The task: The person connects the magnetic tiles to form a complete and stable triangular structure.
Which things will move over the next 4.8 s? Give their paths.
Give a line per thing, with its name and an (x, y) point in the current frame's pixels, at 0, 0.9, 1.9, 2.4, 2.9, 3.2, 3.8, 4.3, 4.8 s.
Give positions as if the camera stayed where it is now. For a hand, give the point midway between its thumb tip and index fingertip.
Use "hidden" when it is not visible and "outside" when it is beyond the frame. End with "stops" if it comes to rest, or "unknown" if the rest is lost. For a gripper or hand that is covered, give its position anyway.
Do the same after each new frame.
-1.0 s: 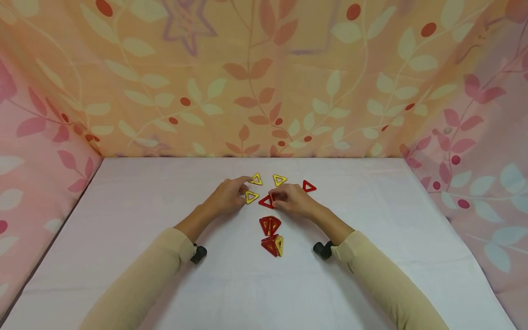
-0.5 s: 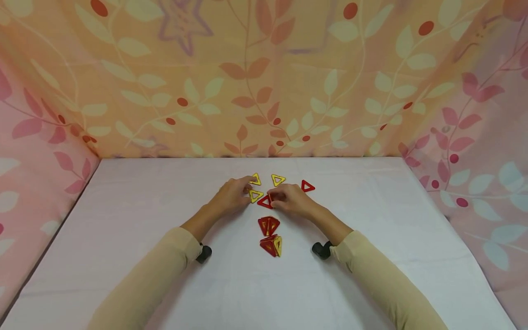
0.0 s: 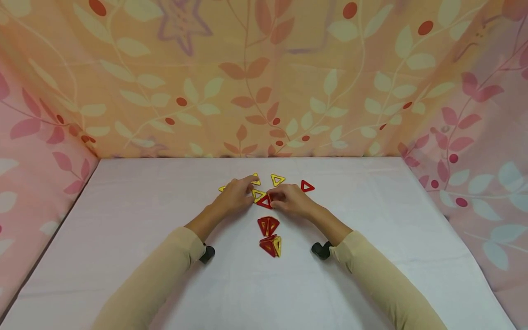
yellow triangular magnetic tile: (258, 195) (261, 194) (265, 196) (266, 198) stops
left hand: (256, 189) (258, 187) (263, 197) (262, 196) (264, 197) (265, 198) (262, 198) (231, 189) (213, 199)

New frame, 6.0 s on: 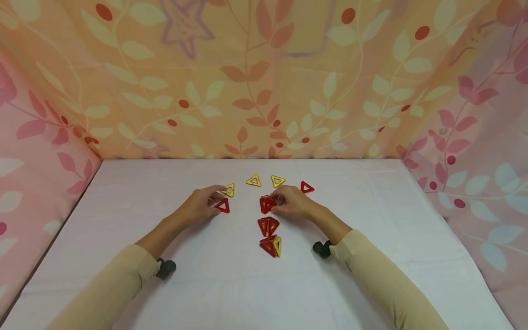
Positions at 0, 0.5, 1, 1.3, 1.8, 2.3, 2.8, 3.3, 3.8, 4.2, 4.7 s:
red triangular magnetic tile: (223, 206) (228, 207) (236, 207) (242, 207) (246, 207) (250, 206) (255, 206) (255, 206) (257, 205) (258, 204) (262, 203)
left hand: (222, 202) (228, 202) (237, 203) (244, 204) (248, 204) (253, 203) (254, 203) (255, 202) (257, 199) (258, 198) (262, 197)

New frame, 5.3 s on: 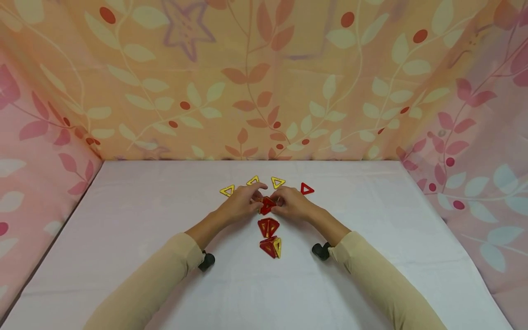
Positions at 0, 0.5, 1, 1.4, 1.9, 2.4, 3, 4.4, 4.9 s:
left hand: (265, 198) (265, 202) (265, 202) (265, 202) (265, 205) (263, 204) (252, 186) (250, 178) (253, 179)
right hand: (269, 207) (268, 208) (268, 207) (268, 208) (268, 209) (269, 208) (277, 189) (276, 181) (273, 182)

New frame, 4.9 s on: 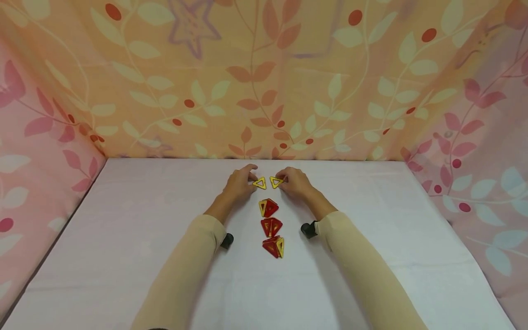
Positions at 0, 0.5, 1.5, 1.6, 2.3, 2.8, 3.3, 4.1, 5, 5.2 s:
left hand: (256, 178) (259, 179) (260, 179) (260, 179) (260, 179) (259, 179) (260, 179) (233, 182) (225, 186) (225, 185)

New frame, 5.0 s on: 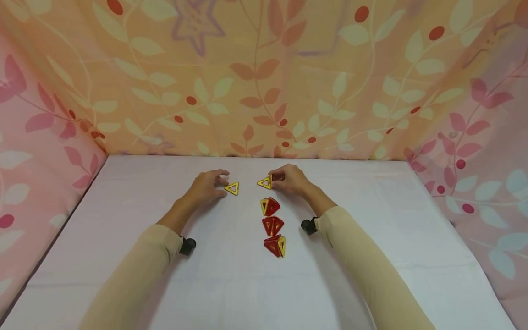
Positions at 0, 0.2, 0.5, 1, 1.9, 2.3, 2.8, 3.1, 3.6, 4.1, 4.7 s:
yellow triangular magnetic tile: (233, 189) (233, 189) (234, 188) (239, 184) (247, 179) (250, 179) (254, 178) (256, 176) (259, 177) stops
left hand: (226, 184) (227, 184) (228, 183) (234, 179) (240, 172) (244, 172) (250, 172) (251, 170) (254, 169) stops

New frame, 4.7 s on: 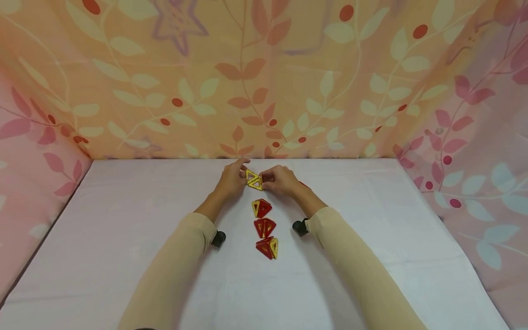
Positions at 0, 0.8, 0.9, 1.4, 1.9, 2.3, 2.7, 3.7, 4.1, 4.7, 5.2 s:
left hand: (247, 170) (251, 179) (251, 179) (252, 180) (253, 180) (254, 181) (255, 178) (255, 179) (257, 182) stops
right hand: (259, 181) (259, 181) (259, 181) (259, 181) (259, 181) (260, 181) (261, 180) (265, 178) (270, 178) (305, 183) (306, 186)

